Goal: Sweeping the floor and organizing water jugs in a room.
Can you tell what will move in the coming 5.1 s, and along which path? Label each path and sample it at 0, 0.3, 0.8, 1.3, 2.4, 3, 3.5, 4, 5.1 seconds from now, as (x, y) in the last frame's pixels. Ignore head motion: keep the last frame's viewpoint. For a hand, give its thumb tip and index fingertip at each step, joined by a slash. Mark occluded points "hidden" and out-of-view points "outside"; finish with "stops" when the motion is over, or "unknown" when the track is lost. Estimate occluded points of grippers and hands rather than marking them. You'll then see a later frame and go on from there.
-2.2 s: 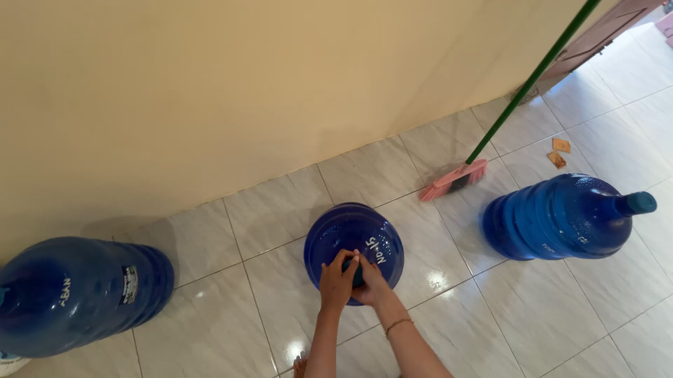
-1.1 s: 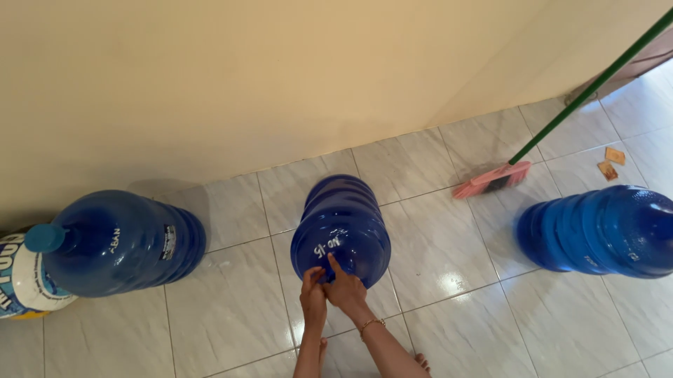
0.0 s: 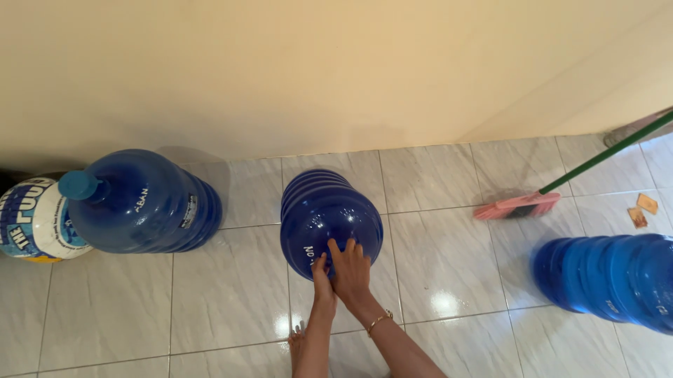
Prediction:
dark blue water jug marked No-15: (330, 224) (319, 214) (289, 208) (280, 210) (282, 206) (262, 194) (254, 197) stops
blue ribbed water jug: (610, 279) (610, 279) (610, 279) (610, 279) (610, 279) (610, 279) (610, 279) (610, 279) (653, 278)
left hand: (322, 255)/(327, 252) (314, 233)/(314, 221) (265, 207)/(267, 192) (248, 192)/(250, 185) (254, 173)/(249, 182) (233, 169)/(216, 165) (469, 156)/(436, 127) outside outside
right hand: (335, 270)/(332, 242) (322, 237)/(315, 221) (278, 209)/(268, 203) (266, 214)/(254, 195) (260, 202)/(263, 191) (246, 194)/(220, 167) (464, 190)/(482, 159) outside outside

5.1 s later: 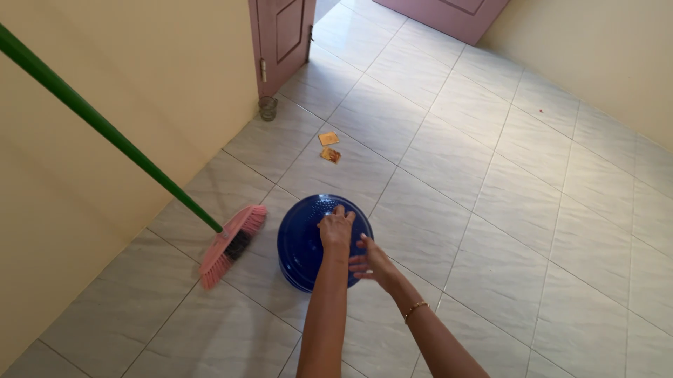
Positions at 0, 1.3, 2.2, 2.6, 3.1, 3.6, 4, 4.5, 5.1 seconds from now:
blue ribbed water jug: (324, 244) (302, 287) (232, 319) (213, 328) (208, 329) (195, 354) outside outside outside
left hand: (342, 224)/(346, 214) (305, 340)/(302, 328) (243, 349)/(244, 372) outside outside outside outside outside outside
right hand: (363, 235)/(356, 245) (303, 315)/(291, 327) outside/(244, 338) (208, 371)/outside (207, 371)/outside outside outside outside outside

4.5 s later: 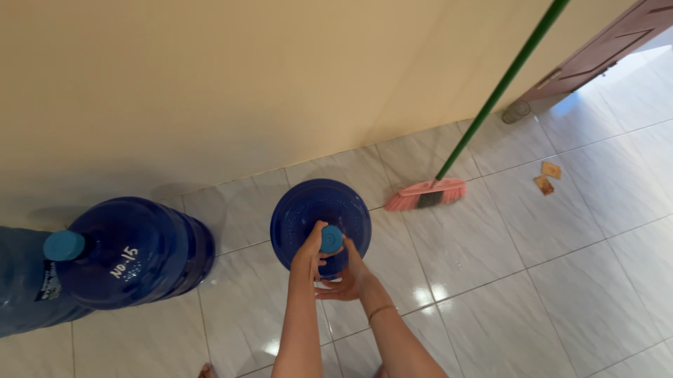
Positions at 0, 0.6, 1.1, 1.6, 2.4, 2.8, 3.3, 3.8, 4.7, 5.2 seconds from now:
blue ribbed water jug: (321, 228) (283, 234) (267, 250) (244, 261) (223, 257) (222, 252) (234, 219) stops
pink broom with green handle: (498, 92) (498, 92) (498, 92) (498, 92) (498, 92) (498, 92) (498, 92) (498, 92) outside outside
left hand: (327, 221)/(337, 234) (278, 227)/(281, 223) (249, 254)/(258, 248) (222, 249)/(236, 237) (197, 247)/(210, 233) (191, 246)/(204, 232) (235, 194)/(210, 174) (531, 32)/outside outside outside
right hand: (346, 236)/(324, 272) (276, 215)/(275, 227) (250, 255)/(256, 255) (237, 273)/(235, 266) (208, 260)/(207, 257) (201, 254)/(201, 250) (249, 182)/(246, 160) outside outside outside

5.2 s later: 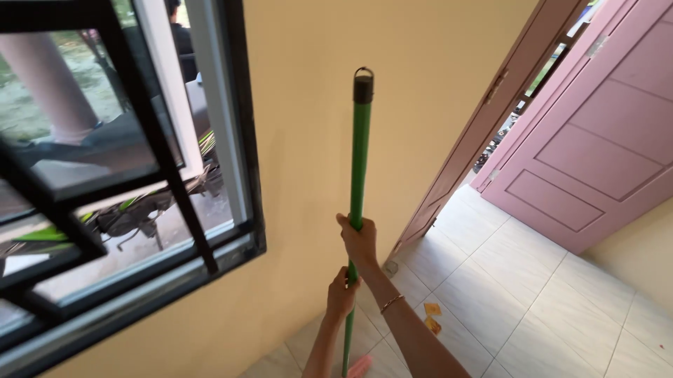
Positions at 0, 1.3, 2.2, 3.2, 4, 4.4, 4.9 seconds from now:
pink broom with green handle: (354, 242) (225, 325) (379, 291) (360, 309) (478, 275) (408, 317) (503, 298)
left hand: (360, 277)/(354, 277) (219, 377)/outside (381, 328)/(370, 327) (358, 327)/(352, 329) (487, 286)/(481, 286) (411, 338)/(406, 338) (519, 315)/(514, 312)
right hand: (338, 215)/(347, 234) (185, 309)/(220, 318) (401, 245)/(419, 265) (386, 272)/(402, 282) (548, 228)/(563, 242) (460, 275)/(473, 286) (558, 251)/(582, 262)

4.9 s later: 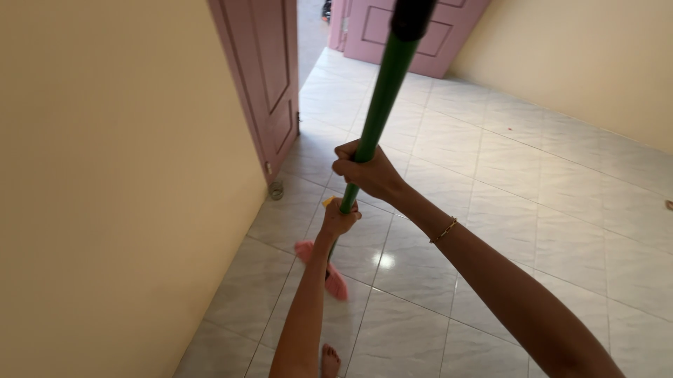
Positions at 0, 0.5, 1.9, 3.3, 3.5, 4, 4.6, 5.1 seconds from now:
pink broom with green handle: (352, 191) (340, 178) (388, 172) (379, 145) (383, 142) (388, 141) (438, 187) outside
left hand: (359, 213)/(354, 213) (337, 210)/(335, 213) (370, 191)/(370, 196) (374, 166)/(367, 172) (382, 157)/(374, 162) (380, 179)/(377, 177) (469, 167)/(464, 158) (646, 340)/(635, 330)
right hand: (336, 165)/(360, 171) (329, 133)/(345, 143) (409, 135)/(418, 144) (357, 129)/(379, 130) (356, 127)/(363, 127) (375, 107)/(391, 115) (428, 186)/(445, 185) outside

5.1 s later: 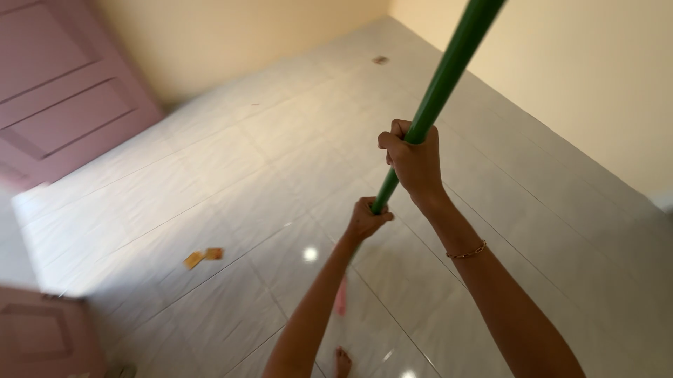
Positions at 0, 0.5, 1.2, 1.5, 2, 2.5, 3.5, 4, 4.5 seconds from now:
pink broom with green handle: (390, 184) (501, 246) (510, 264) (523, 318) (408, 258) (398, 279) outside outside outside
left hand: (391, 215)/(382, 215) (522, 276)/(513, 264) (493, 295)/(495, 289) (492, 328)/(476, 320) (387, 261)/(384, 261) (372, 271)/(366, 270) outside outside outside
right hand: (382, 142)/(398, 157) (502, 194)/(515, 212) (511, 233)/(520, 251) (557, 288)/(562, 313) (435, 234)/(433, 252) (435, 271)/(433, 286) outside outside outside

